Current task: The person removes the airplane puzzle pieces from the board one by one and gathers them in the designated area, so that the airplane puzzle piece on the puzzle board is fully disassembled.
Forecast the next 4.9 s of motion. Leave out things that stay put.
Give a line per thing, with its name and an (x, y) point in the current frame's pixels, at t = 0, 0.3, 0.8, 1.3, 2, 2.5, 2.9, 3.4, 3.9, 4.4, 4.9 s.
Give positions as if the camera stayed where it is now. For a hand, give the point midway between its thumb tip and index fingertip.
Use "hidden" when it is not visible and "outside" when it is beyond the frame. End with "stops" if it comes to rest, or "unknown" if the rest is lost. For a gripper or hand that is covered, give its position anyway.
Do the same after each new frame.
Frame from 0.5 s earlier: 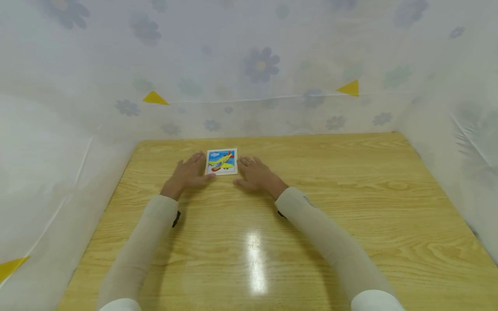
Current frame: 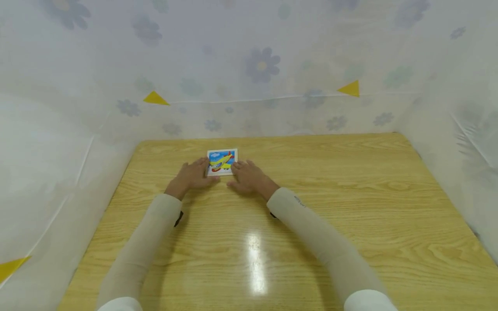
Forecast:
airplane puzzle board: (223, 162) (223, 162) (230, 161) (242, 161) (259, 166) (270, 172) (278, 177) (288, 182) (295, 187) stops

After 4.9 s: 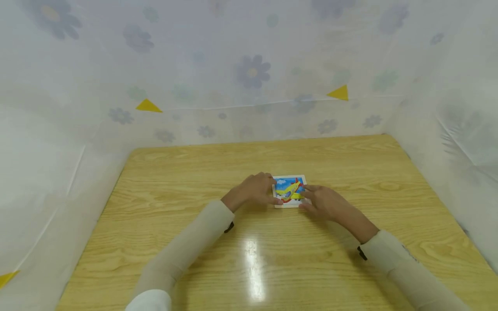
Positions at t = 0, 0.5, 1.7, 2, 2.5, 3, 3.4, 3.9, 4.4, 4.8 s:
blue cloud puzzle piece: (280, 182) (280, 182) (281, 183) (281, 182) (280, 182) (281, 183) (280, 183) (270, 181) (253, 178) (237, 178)
left hand: (281, 195) (280, 185) (281, 186) (280, 185) (282, 185) (283, 177) (282, 177) (271, 174) (254, 172) (239, 172)
right hand: (302, 201) (293, 196) (289, 199) stops

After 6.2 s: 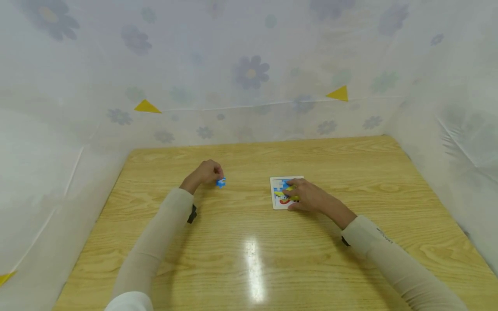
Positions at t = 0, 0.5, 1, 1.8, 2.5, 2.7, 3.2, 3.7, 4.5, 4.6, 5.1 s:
left hand: (224, 177) (225, 175) (239, 172) (268, 176) (285, 184) (286, 185) (287, 187) (287, 186) (286, 180) stops

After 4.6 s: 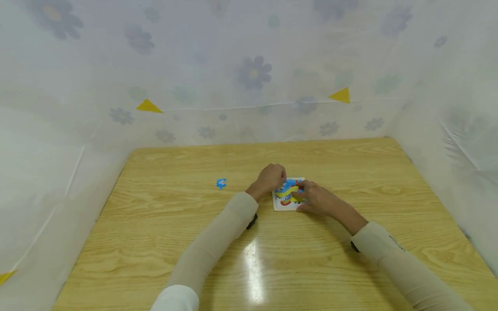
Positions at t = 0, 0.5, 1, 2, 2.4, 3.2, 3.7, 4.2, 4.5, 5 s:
blue sky puzzle piece: (290, 183) (290, 183) (290, 183) (265, 181) (253, 181) (239, 181) stops
left hand: (287, 180) (287, 179) (286, 179) (262, 176) (250, 176) (237, 176) (234, 178) (234, 178) (234, 175) (244, 173)

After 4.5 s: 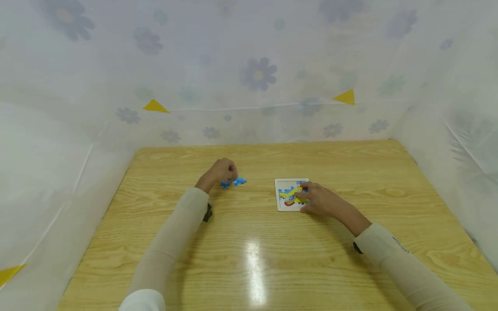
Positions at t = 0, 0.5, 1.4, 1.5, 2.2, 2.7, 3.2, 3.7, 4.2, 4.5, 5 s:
left hand: (239, 175) (248, 173) (277, 176) (279, 177) (294, 182) (299, 186) (302, 188) (302, 187) (302, 187) (302, 186) (302, 181)

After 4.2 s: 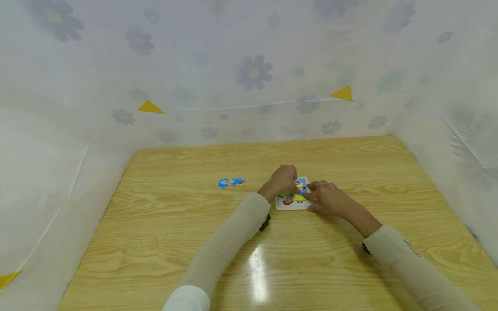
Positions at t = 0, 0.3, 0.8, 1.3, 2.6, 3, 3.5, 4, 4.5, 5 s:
airplane tail puzzle piece: (301, 183) (301, 183) (302, 182) (298, 181) (260, 181) (254, 180) stops
left hand: (300, 186) (301, 185) (301, 180) (296, 177) (259, 175) (252, 175) (251, 175) (251, 176) (252, 174) (263, 178)

